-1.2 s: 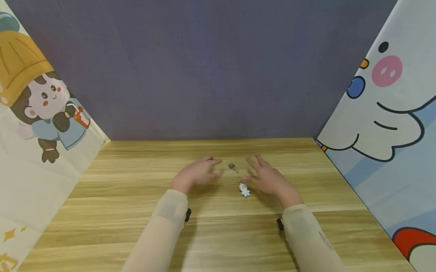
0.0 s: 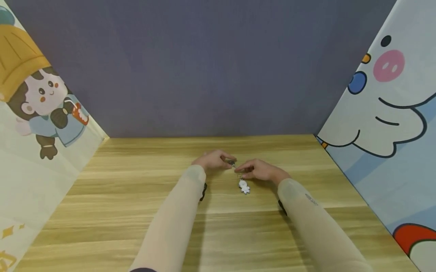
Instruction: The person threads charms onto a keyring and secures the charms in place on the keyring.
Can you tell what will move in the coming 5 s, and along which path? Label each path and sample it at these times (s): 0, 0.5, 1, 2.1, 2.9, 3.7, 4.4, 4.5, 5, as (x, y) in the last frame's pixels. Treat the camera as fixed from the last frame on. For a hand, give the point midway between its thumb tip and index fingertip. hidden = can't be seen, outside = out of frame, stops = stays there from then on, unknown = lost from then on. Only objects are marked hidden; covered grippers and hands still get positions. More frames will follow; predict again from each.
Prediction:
small metal key with keyring: (231, 162) (230, 163) (230, 163) (225, 154) (218, 165) (211, 180) (217, 182) (218, 183) (220, 185)
white astronaut charm with chain: (245, 186) (244, 186) (245, 186) (246, 171) (247, 176) (235, 191) (235, 193) (235, 194) (236, 196)
left hand: (237, 164) (236, 165) (234, 164) (229, 150) (220, 164) (211, 177) (218, 183) stops
right hand: (240, 175) (240, 177) (244, 178) (248, 154) (246, 160) (233, 175) (228, 180) (226, 183) (226, 185)

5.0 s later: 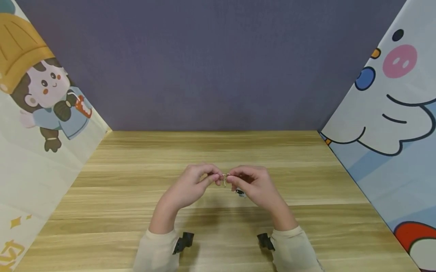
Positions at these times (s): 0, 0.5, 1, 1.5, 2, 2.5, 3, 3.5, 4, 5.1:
white astronaut charm with chain: (240, 192) (240, 193) (240, 194) (238, 191) (237, 187) (235, 185) (235, 187) (234, 188) (230, 191) hidden
right hand: (230, 181) (228, 182) (227, 183) (227, 178) (226, 175) (224, 173) (224, 171) stops

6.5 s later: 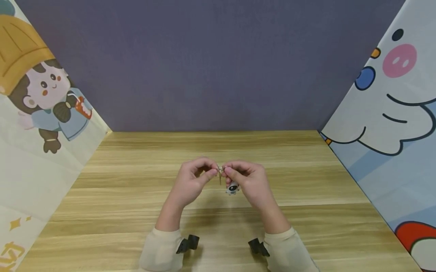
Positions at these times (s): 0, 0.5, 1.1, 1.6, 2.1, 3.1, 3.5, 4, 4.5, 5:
left hand: (219, 172) (221, 172) (224, 169) (226, 170) (224, 172) (227, 175) (227, 176) (225, 175) (226, 167) (229, 168)

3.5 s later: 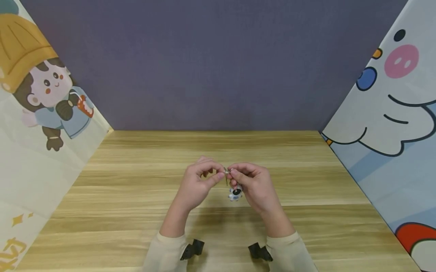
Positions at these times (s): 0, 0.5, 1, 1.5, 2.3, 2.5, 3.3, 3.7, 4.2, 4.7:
white astronaut charm with chain: (236, 193) (233, 193) (240, 186) (239, 184) (236, 190) (234, 191) (235, 190) stops

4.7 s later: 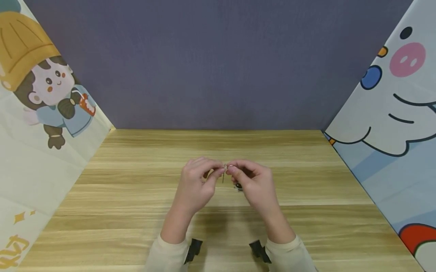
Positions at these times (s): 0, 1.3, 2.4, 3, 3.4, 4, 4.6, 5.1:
small metal key with keyring: (223, 173) (222, 171) (214, 170) (208, 173) (210, 173) (210, 172) (210, 174) (209, 176)
white astronaut charm with chain: (238, 187) (237, 186) (232, 184) (240, 182) (243, 178) (247, 173) (244, 176) (242, 176)
left hand: (227, 171) (224, 168) (215, 166) (212, 173) (213, 175) (215, 173) (215, 177) (214, 178)
right hand: (230, 168) (230, 166) (219, 185) (233, 185) (239, 179) (244, 176) (242, 179) (239, 180)

